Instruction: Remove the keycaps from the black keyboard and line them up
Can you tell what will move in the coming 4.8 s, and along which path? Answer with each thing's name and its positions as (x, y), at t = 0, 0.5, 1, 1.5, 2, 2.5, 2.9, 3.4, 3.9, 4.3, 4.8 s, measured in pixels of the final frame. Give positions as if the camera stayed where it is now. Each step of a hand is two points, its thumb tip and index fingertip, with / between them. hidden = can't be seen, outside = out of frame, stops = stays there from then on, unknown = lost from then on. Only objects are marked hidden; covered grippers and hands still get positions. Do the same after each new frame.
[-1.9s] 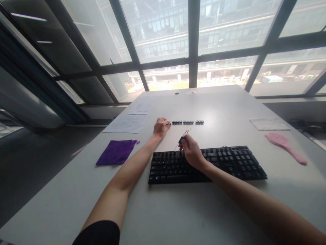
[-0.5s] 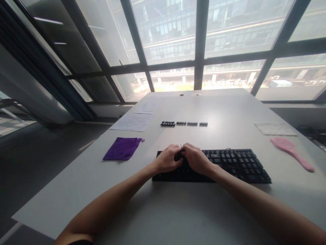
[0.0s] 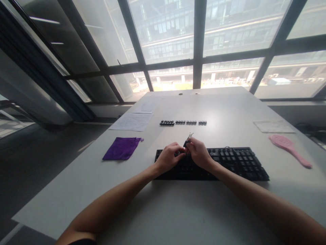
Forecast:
wire keycap puller with black handle: (187, 143) (188, 139) (191, 137) (190, 139) (189, 139) (189, 139) (189, 139) (193, 136) (188, 142) (185, 147) (186, 147)
black keycap: (184, 151) (185, 147) (174, 127) (174, 124) stops
left hand: (185, 154)/(186, 152) (184, 153)/(188, 151) (176, 129)/(175, 129) (176, 125)/(178, 125) (176, 124)/(177, 123) (176, 125)/(176, 124) (175, 125)/(176, 123) (179, 134)/(181, 135) (183, 147)/(186, 148) (182, 152)/(184, 155) (188, 157)/(186, 154)
right hand: (187, 144)/(188, 149) (188, 141)/(187, 144) (191, 137)/(189, 140) (189, 138)/(189, 142) (189, 139)/(188, 142) (189, 139)/(188, 143) (189, 139)/(189, 142) (193, 136)/(192, 139) (189, 144)/(189, 148) (188, 149)/(188, 153) (189, 148)/(188, 153)

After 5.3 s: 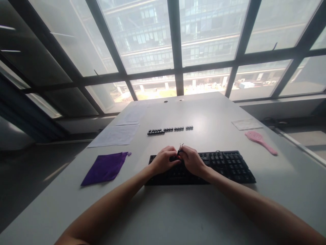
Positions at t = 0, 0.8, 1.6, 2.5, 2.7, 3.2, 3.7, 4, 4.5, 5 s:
wire keycap puller with black handle: (179, 152) (181, 147) (187, 143) (184, 144) (184, 144) (186, 143) (187, 143) (182, 149) (182, 153) (187, 146)
black keycap: hidden (176, 154) (164, 137) (164, 132) stops
left hand: (180, 161)/(179, 159) (180, 159)/(178, 151) (167, 137)/(167, 137) (166, 132)/(167, 132) (166, 132)/(167, 131) (166, 132)/(167, 129) (178, 144)/(180, 145) (178, 154)/(181, 157) (182, 160)/(183, 160) (184, 157)/(185, 157)
right hand: (181, 151)/(181, 157) (182, 149)/(181, 152) (185, 143)/(185, 146) (184, 144)/(183, 146) (184, 144)/(184, 146) (186, 143)/(185, 146) (188, 144)/(186, 147) (184, 149)/(184, 153) (185, 153)/(184, 157) (187, 147)/(187, 152)

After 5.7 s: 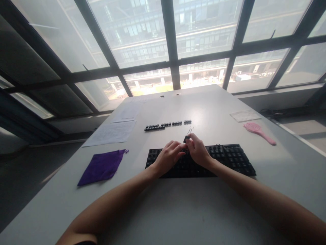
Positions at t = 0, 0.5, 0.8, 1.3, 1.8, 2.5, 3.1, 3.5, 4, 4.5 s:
wire keycap puller with black handle: (186, 139) (188, 138) (188, 138) (186, 138) (187, 138) (189, 137) (187, 140) (184, 148) (189, 144) (185, 148)
black keycap: (184, 148) (172, 133) (165, 130) stops
left hand: (184, 153)/(186, 148) (175, 136)/(173, 133) (166, 132)/(167, 132) (168, 127)/(168, 127) (167, 127)/(167, 127) (165, 126)/(166, 125) (183, 147)/(186, 148) (184, 155)/(186, 154) (188, 154)/(188, 153) (188, 154)/(186, 155)
right hand: (186, 140)/(186, 142) (187, 138)/(185, 139) (187, 138)/(186, 140) (186, 138)/(185, 140) (186, 138)/(185, 140) (188, 137)/(187, 140) (189, 140)/(189, 144) (187, 149)/(187, 153) (191, 145)/(190, 149) (189, 148)/(188, 154)

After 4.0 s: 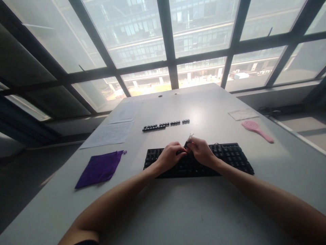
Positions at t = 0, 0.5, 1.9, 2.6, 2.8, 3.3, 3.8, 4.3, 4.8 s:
wire keycap puller with black handle: (187, 144) (184, 148) (184, 152) (186, 143) (188, 142) (190, 140) (189, 140) stops
black keycap: hidden hidden hidden hidden hidden (186, 148) (186, 148) (170, 132) (168, 128)
left hand: (186, 154)/(187, 153) (186, 154)/(184, 154) (187, 153)/(186, 154) (186, 153)/(187, 153) (186, 154)/(188, 153) (186, 152)/(188, 147) (186, 154)/(188, 146) (173, 132)/(173, 131) (170, 130)/(169, 130)
right hand: (189, 144)/(188, 149) (187, 148)/(186, 154) (189, 151)/(182, 156) (188, 144)/(188, 149) (189, 144)/(190, 149) (190, 141)/(189, 144) (189, 142)/(188, 143) (190, 138)/(190, 139) (190, 138)/(189, 140)

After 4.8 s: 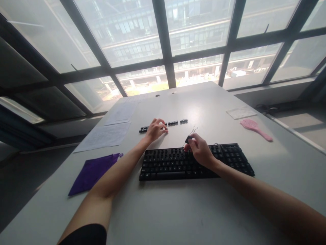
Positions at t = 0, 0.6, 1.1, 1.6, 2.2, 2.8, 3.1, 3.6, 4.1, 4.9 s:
wire keycap puller with black handle: (188, 139) (188, 140) (194, 135) (189, 142) (187, 144) (189, 144) (192, 140) stops
black keycap: hidden hidden hidden hidden hidden hidden (189, 150) (189, 150) (190, 150) (168, 127)
left hand: (167, 131)/(166, 131) (166, 128)/(165, 127) (162, 123)/(162, 122) (184, 149)/(187, 150) (181, 150)/(186, 152) (190, 157)/(188, 154) (189, 151)/(188, 151) (190, 153)/(191, 150) (191, 154)/(192, 150) (169, 129)/(170, 129)
right hand: (188, 140)/(187, 142) (188, 140)/(187, 142) (195, 135)/(193, 137) (191, 142)/(190, 147) (189, 144)/(189, 148) (191, 145)/(191, 150) (192, 140)/(192, 144) stops

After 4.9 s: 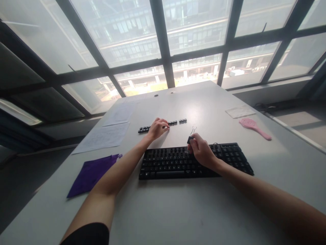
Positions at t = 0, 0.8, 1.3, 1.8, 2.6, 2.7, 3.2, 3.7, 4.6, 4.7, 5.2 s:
wire keycap puller with black handle: (190, 140) (190, 140) (190, 139) (192, 137) (189, 145) (188, 147) (187, 148) (196, 140) stops
black keycap: hidden hidden hidden hidden hidden hidden hidden (191, 149) (187, 144) (179, 135) (167, 131)
left hand: (168, 129)/(169, 129) (166, 127)/(166, 127) (165, 127)/(166, 126) (165, 125)/(166, 124) (185, 149)/(187, 153) (185, 152)/(187, 154) (191, 154)/(189, 155) (192, 152)/(191, 150) (189, 146)/(189, 143) (181, 138)/(181, 133) (167, 133)/(169, 133)
right hand: (190, 141)/(189, 143) (190, 141)/(189, 144) (190, 140)/(190, 143) (191, 138)/(191, 141) (192, 145)/(191, 148) (192, 147)/(191, 150) (190, 151)/(190, 153) (194, 145)/(194, 149) (195, 139)/(196, 144) stops

